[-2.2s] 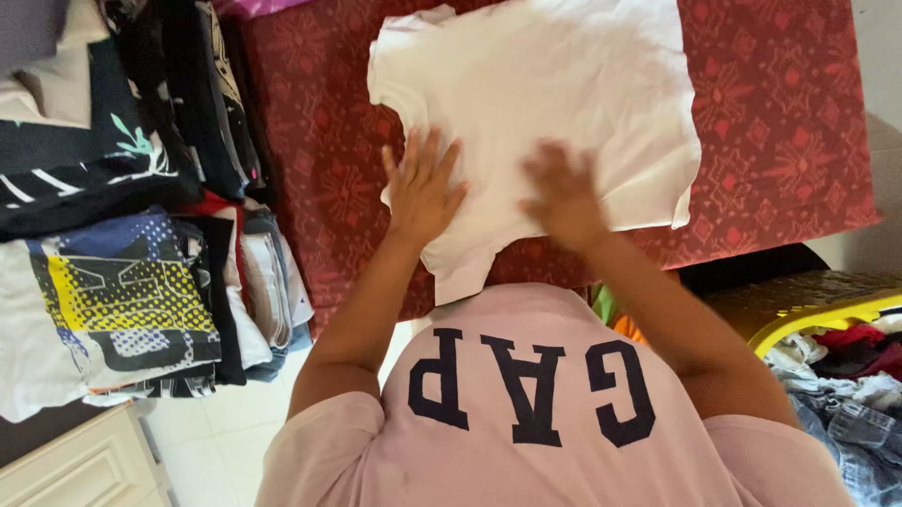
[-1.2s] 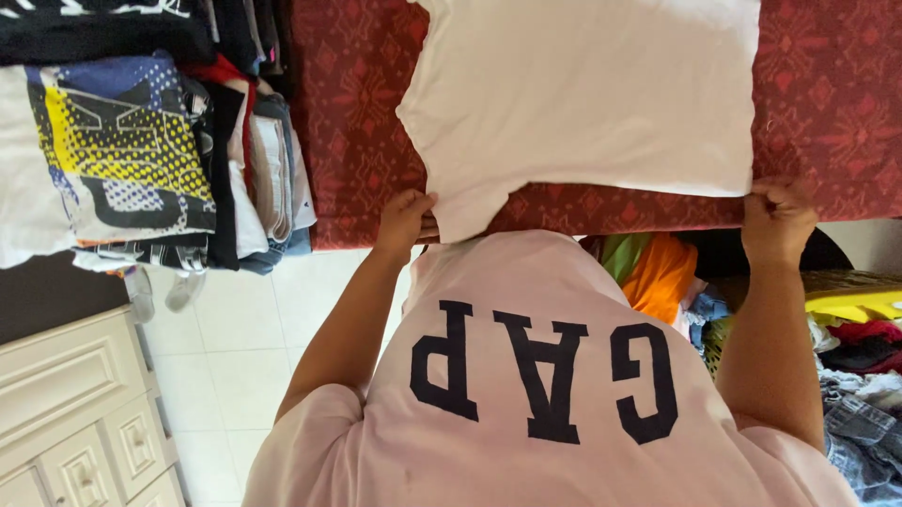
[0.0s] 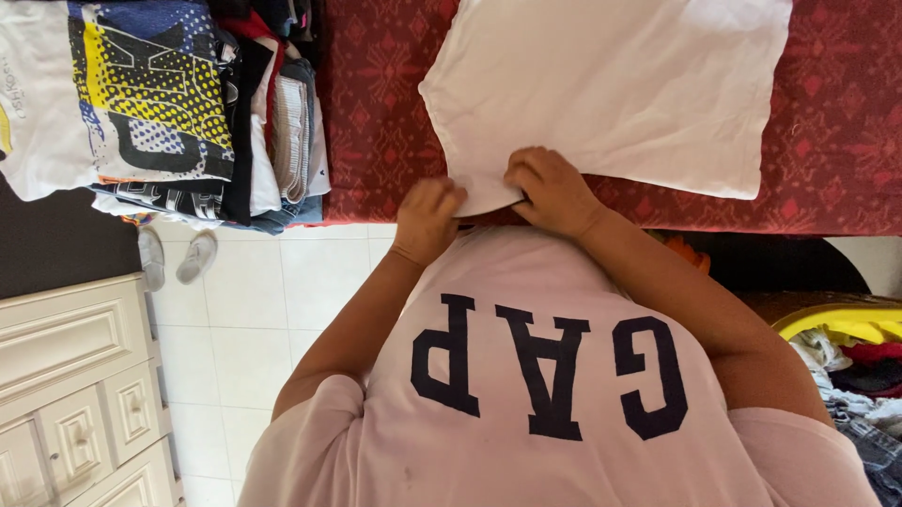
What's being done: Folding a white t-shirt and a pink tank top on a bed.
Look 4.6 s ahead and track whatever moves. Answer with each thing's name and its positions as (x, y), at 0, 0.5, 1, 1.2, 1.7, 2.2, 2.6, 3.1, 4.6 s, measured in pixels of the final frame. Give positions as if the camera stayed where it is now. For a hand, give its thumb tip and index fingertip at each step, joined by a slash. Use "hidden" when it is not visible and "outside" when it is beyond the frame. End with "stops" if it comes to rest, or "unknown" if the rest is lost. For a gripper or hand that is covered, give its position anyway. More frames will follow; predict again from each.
white t-shirt: (606, 77) (609, 68) (616, 64) (610, 64) (596, 71) (613, 63) (617, 83) (638, 90) (643, 56)
left hand: (456, 203)/(462, 195) (427, 125)/(423, 134) (460, 145)/(450, 146) (444, 143)/(441, 142) (457, 123)/(436, 83) (449, 118)/(435, 132) (446, 159)/(429, 167) (561, 139)/(552, 76) outside
right hand: (515, 196)/(511, 181) (474, 228)/(456, 207) (464, 216)/(472, 210) (465, 222)/(470, 216) (541, 136)/(540, 100) (745, 151)/(774, 165) (757, 190)/(774, 205) (679, 140)/(711, 92) outside

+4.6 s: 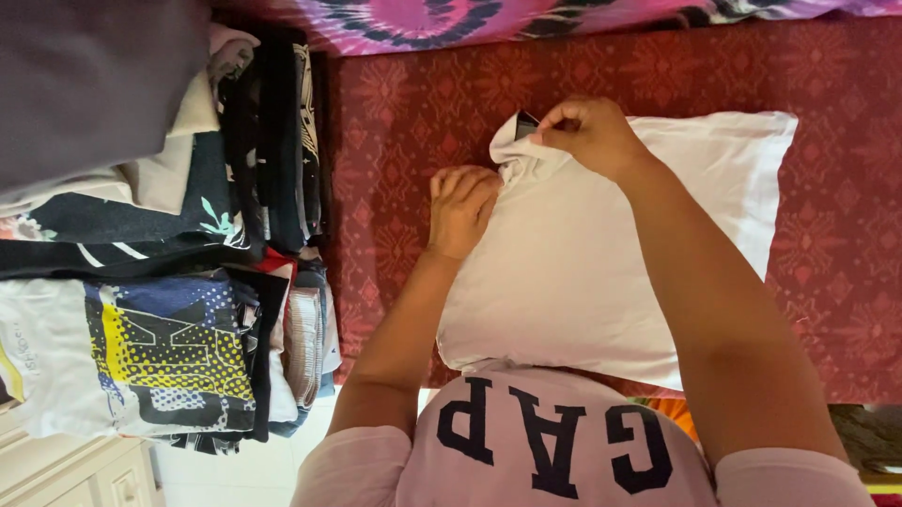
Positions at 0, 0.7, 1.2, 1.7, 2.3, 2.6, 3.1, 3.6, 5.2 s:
left hand: (495, 189)/(501, 184) (457, 166)/(455, 147) (452, 152)/(446, 144) (455, 145)/(447, 152) (498, 113)/(471, 121) (485, 102)/(473, 99) (483, 89)/(474, 88) (464, 151)/(441, 179) (559, 217)/(551, 172)
right hand: (539, 142)/(539, 133) (535, 112)/(529, 118) (524, 57)/(532, 39) (499, 118)/(519, 57) (837, 138)/(876, 157) (830, 146)/(836, 160) (827, 145)/(837, 160) (750, 142)/(757, 97) (581, 284)/(596, 242)

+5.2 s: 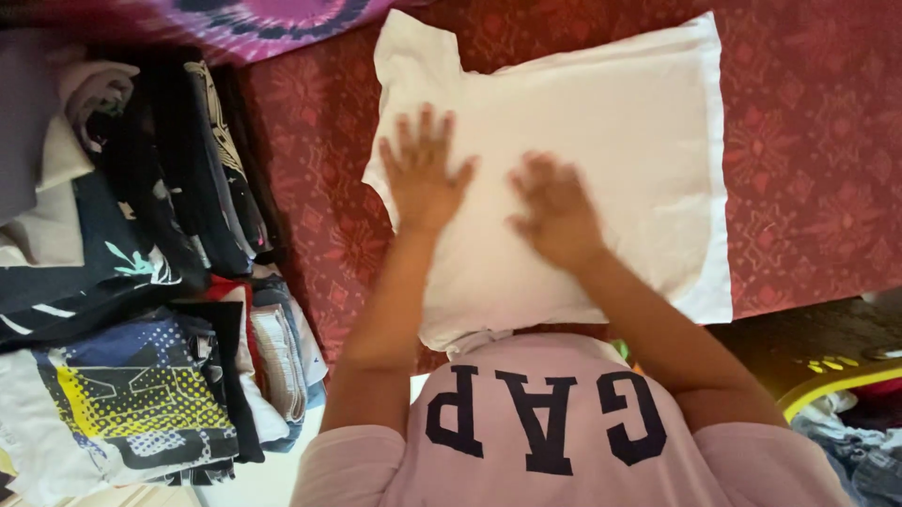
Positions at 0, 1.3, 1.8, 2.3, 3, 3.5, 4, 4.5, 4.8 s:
white t-shirt: (557, 190) (557, 190) (557, 190) (527, 208) (521, 169) (530, 230) (524, 259) stops
left hand: (473, 157)/(450, 113) (518, 285)/(510, 242) (386, 342)/(373, 313) (433, 343)/(442, 328) (385, 233)/(373, 224) (398, 289)/(380, 273) (434, 301)/(404, 275) (453, 304)/(421, 273) (470, 270)/(475, 258)
right hand: (514, 220)/(517, 174) (549, 270)/(554, 230) (674, 291)/(692, 250) (693, 305)/(686, 297) (671, 171)/(688, 148) (678, 242)/(679, 222) (637, 265)/(651, 233) (649, 256)/(667, 223) (610, 249)/(627, 213)

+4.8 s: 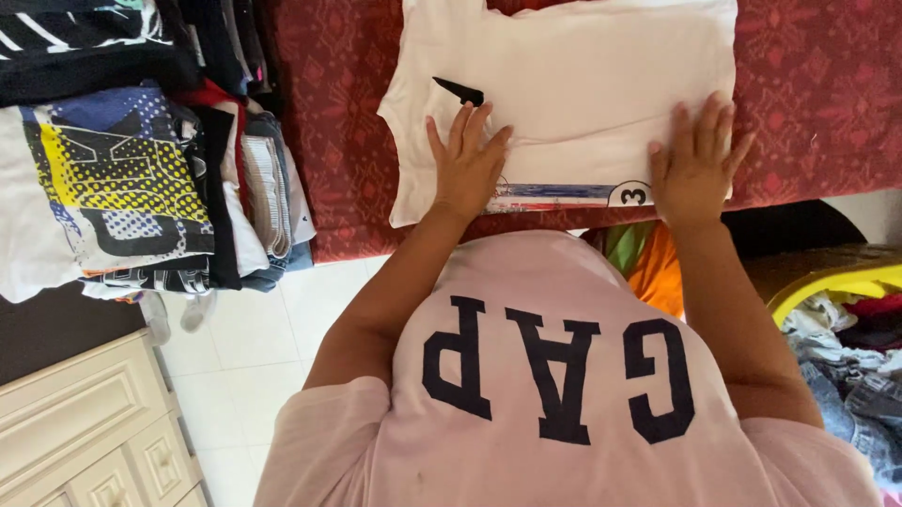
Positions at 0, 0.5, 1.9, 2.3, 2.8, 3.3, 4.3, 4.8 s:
white t-shirt: (561, 110) (561, 110) (573, 90) (571, 98) (571, 98) (552, 94) (590, 79) (590, 79)
left hand: (498, 150)/(506, 135) (496, 141)/(493, 140) (487, 167)/(434, 114) (482, 169)/(437, 117) (482, 166)/(431, 117) (404, 132)/(419, 119) (487, 169)/(469, 122) (507, 119)/(491, 65)
right hand: (659, 141)/(687, 102) (658, 144)/(682, 105) (439, 96)/(450, 83) (434, 138)/(419, 97) (477, 102)/(476, 59) (468, 133)/(467, 125) (674, 144)/(700, 95) (598, 129)/(609, 72)

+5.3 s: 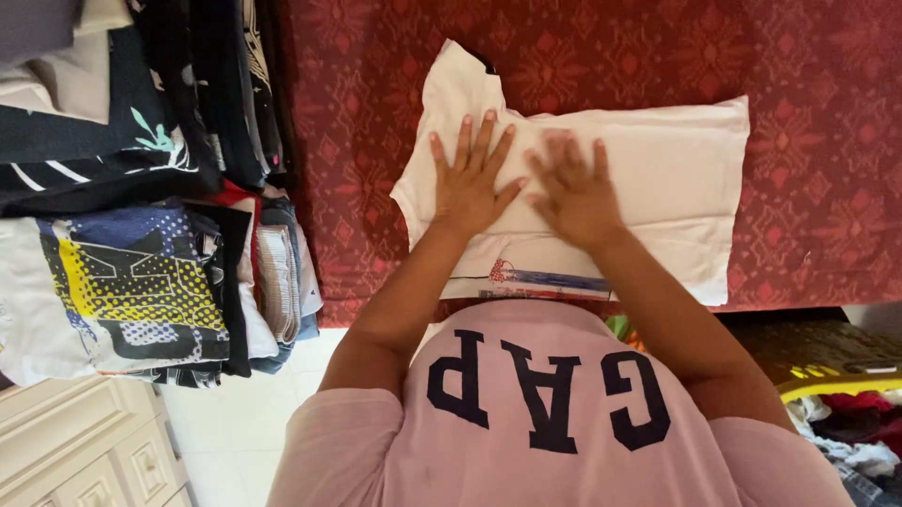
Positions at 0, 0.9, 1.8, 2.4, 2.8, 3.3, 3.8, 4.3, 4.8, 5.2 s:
white t-shirt: (571, 201) (567, 175) (545, 203) (559, 195) (559, 195) (549, 188) (543, 190) (550, 204) (554, 210) (559, 214)
left hand: (523, 177)/(509, 125) (448, 100)/(431, 80) (400, 165)/(365, 151) (428, 166)/(426, 143) (391, 202)/(401, 177) (414, 234)/(411, 218) (414, 256)/(419, 241) (419, 255)/(421, 238) (415, 199)/(412, 196) (428, 208)/(409, 195)
right hand: (534, 194)/(536, 150) (734, 114)/(737, 108) (556, 205)/(557, 175) (646, 171)/(675, 134) (580, 196)/(576, 190) (452, 214)/(447, 205) (451, 248)/(446, 239) (462, 277)/(450, 230) (467, 199)/(466, 172) (465, 216)/(469, 183)

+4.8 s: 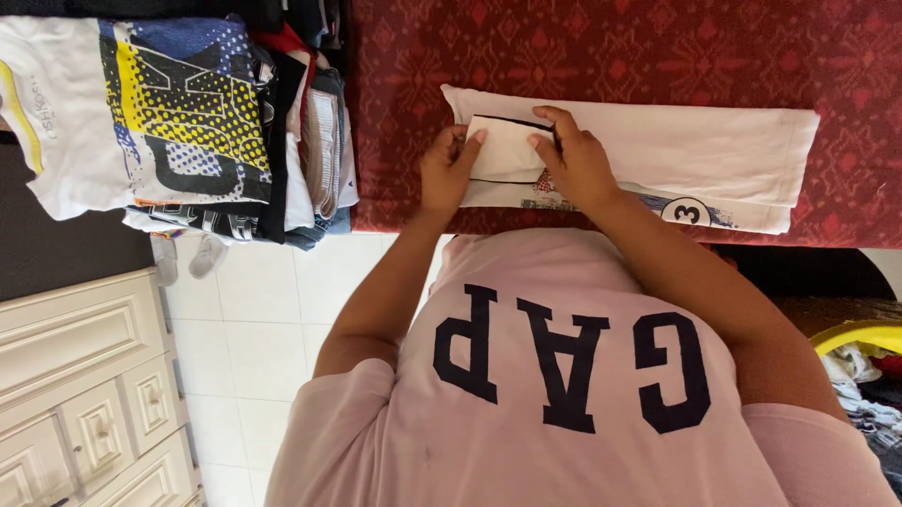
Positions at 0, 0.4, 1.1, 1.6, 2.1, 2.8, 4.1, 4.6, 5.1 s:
white t-shirt: (627, 161) (625, 169) (611, 165) (591, 157) (515, 154) (781, 93) stops
left hand: (482, 135)/(477, 134) (488, 151)/(471, 134) (580, 178)/(578, 125) (545, 114)/(556, 80) (458, 143)/(448, 108) (497, 156)/(468, 115) (711, 159)/(720, 83) (749, 190)/(739, 71) (748, 185)/(741, 65)
right hand: (534, 142)/(537, 113) (527, 162)/(537, 128) (750, 155)/(821, 143) (700, 140)/(716, 121) (615, 121)/(606, 107) (565, 164)/(589, 116) (724, 121)/(732, 98) (793, 29)/outside (808, 67)/(816, 11)

